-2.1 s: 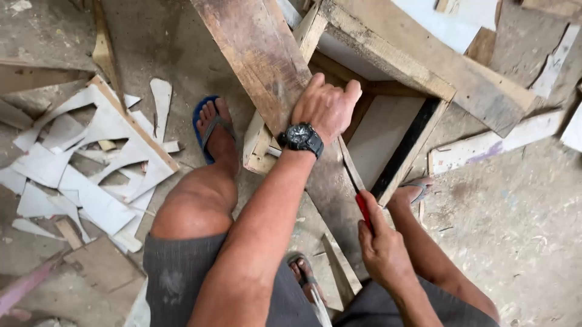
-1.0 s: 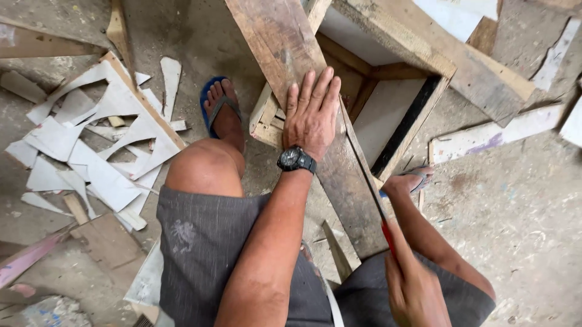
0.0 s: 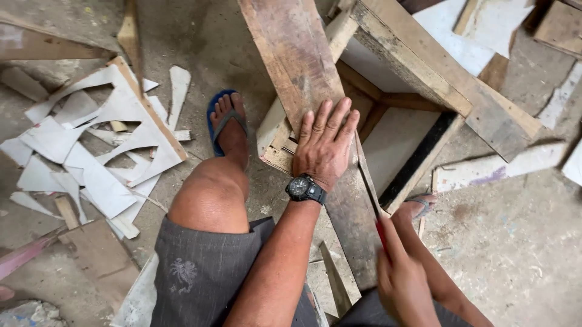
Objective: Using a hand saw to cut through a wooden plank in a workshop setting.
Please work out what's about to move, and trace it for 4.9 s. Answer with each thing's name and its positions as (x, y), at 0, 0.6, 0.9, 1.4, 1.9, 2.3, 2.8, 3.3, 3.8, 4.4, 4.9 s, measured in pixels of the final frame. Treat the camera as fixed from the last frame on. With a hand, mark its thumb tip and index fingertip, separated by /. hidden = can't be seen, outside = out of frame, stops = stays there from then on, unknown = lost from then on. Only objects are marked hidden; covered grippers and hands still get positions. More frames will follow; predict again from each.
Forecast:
hand saw with red handle: (377, 216) (393, 255) (362, 174) (375, 216) (385, 257) (362, 177) (380, 220) (384, 253) (366, 194) (363, 183) (394, 263)
right hand: (380, 253)/(383, 218) (401, 298)/(388, 260) (366, 196)/(368, 164) (377, 244)/(377, 209) (390, 308)/(395, 266) (365, 197)/(365, 165) (380, 253)/(383, 218) (388, 300)/(391, 256) (367, 221)/(370, 187) (369, 224)/(371, 190) (395, 304)/(402, 269)

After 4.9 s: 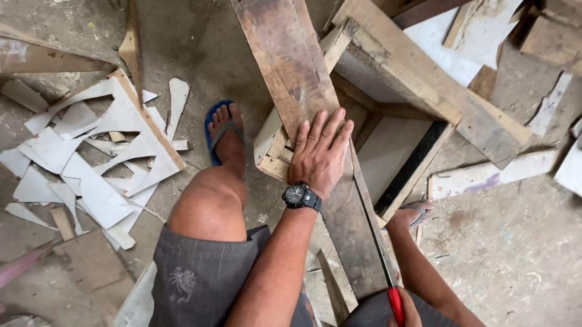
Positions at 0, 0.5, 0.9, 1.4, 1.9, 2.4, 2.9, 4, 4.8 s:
hand saw with red handle: (387, 272) (375, 250) (359, 199) (381, 274) (370, 234) (357, 191) (382, 270) (360, 200) (363, 209)
right hand: (389, 313)/(394, 278) (374, 285)/(379, 267) (360, 230)/(364, 227) (385, 317)/(391, 296) (368, 263)/(372, 257) (353, 214)/(358, 205) (381, 301)/(390, 302) (360, 225)/(363, 231) (367, 237)/(367, 246)

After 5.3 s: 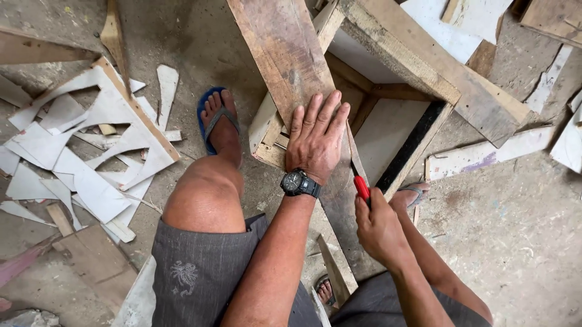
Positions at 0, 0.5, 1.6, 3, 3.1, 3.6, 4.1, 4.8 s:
hand saw with red handle: (359, 182) (390, 255) (356, 178) (381, 256) (372, 227) (378, 248) (351, 174) (350, 174)
right hand: (360, 203)/(366, 219) (400, 299)/(396, 288) (354, 199)/(356, 190) (387, 301)/(387, 263) (375, 260)/(375, 227) (385, 286)/(384, 247) (360, 202)/(355, 172) (359, 208)/(356, 175)

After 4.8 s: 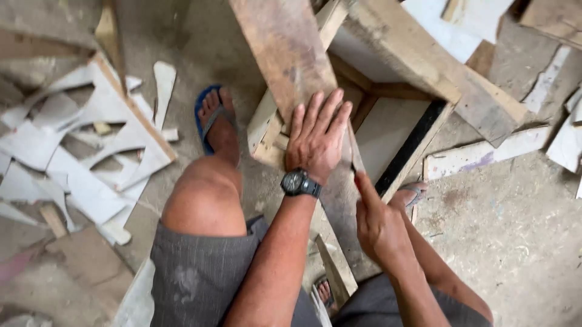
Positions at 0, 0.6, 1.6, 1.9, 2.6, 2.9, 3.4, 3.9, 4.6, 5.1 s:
hand saw with red handle: (356, 176) (360, 176) (384, 248) (363, 183) (368, 210) (368, 205) (360, 179) (384, 260) (387, 262) (372, 211)
right hand: (364, 210)/(362, 177) (364, 205)/(362, 175) (391, 285)/(389, 246) (369, 221)/(369, 187) (373, 247)/(375, 213) (372, 239)/(369, 204) (365, 209)/(364, 178) (393, 304)/(390, 265) (387, 289)/(383, 251) (376, 250)/(375, 212)

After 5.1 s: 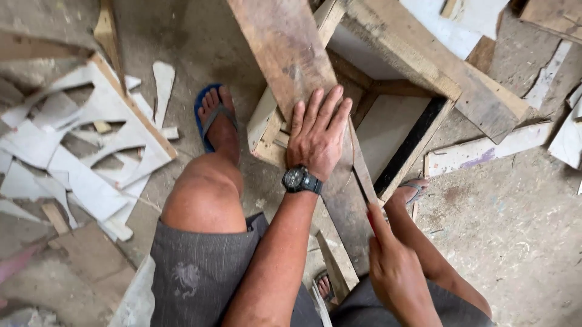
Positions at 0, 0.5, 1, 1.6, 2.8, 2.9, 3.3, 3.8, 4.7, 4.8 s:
hand saw with red handle: (367, 204) (354, 176) (378, 246) (382, 261) (360, 193) (371, 221) (356, 187) (354, 178) (363, 173) (364, 163)
long weathered brown plank: (318, 124) (318, 128) (321, 121) (318, 122) (320, 127) (316, 121) (318, 126) (318, 130) (312, 116) (308, 109)
left hand: (332, 121)/(349, 99) (342, 119)/(347, 99) (332, 120)/(349, 97) (333, 120)/(349, 97) (334, 123)/(348, 99) (333, 122)/(347, 98) (337, 123)/(349, 99) (337, 140)/(348, 107) (308, 140)/(347, 103) (312, 127)/(340, 93)
right hand: (373, 242)/(370, 205) (356, 208)/(354, 173) (383, 283)/(381, 247) (394, 310)/(389, 270) (365, 221)/(362, 187) (377, 260)/(377, 221) (358, 216)/(358, 184) (356, 204)/(354, 173) (363, 204)/(359, 170) (368, 188)/(363, 155)

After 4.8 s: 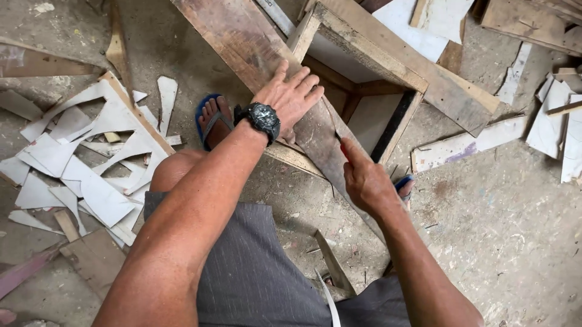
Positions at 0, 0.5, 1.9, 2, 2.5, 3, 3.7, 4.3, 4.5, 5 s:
hand saw with red handle: (342, 144) (339, 141) (371, 193) (349, 161) (374, 195) (361, 173) (364, 186) (356, 168) (378, 210) (351, 163)
long weathered brown plank: (293, 104) (301, 116) (299, 109) (302, 111) (301, 108) (303, 109) stops
left hand: (297, 120)/(319, 88) (340, 114)/(339, 99) (330, 104)/(330, 107) (334, 104)/(331, 106) (335, 103)/(329, 105) (337, 101)/(331, 104) (337, 105)/(329, 107) (339, 109)/(332, 105) (335, 104)/(326, 106) (340, 102)/(330, 105)
right hand: (347, 165)/(342, 139) (344, 158)/(341, 134) (379, 224)/(373, 193) (356, 182)/(351, 159) (384, 226)/(379, 194) (366, 196)/(359, 168) (370, 215)/(367, 181) (356, 191)/(351, 161) (388, 247)/(384, 210) (357, 186)/(353, 159)

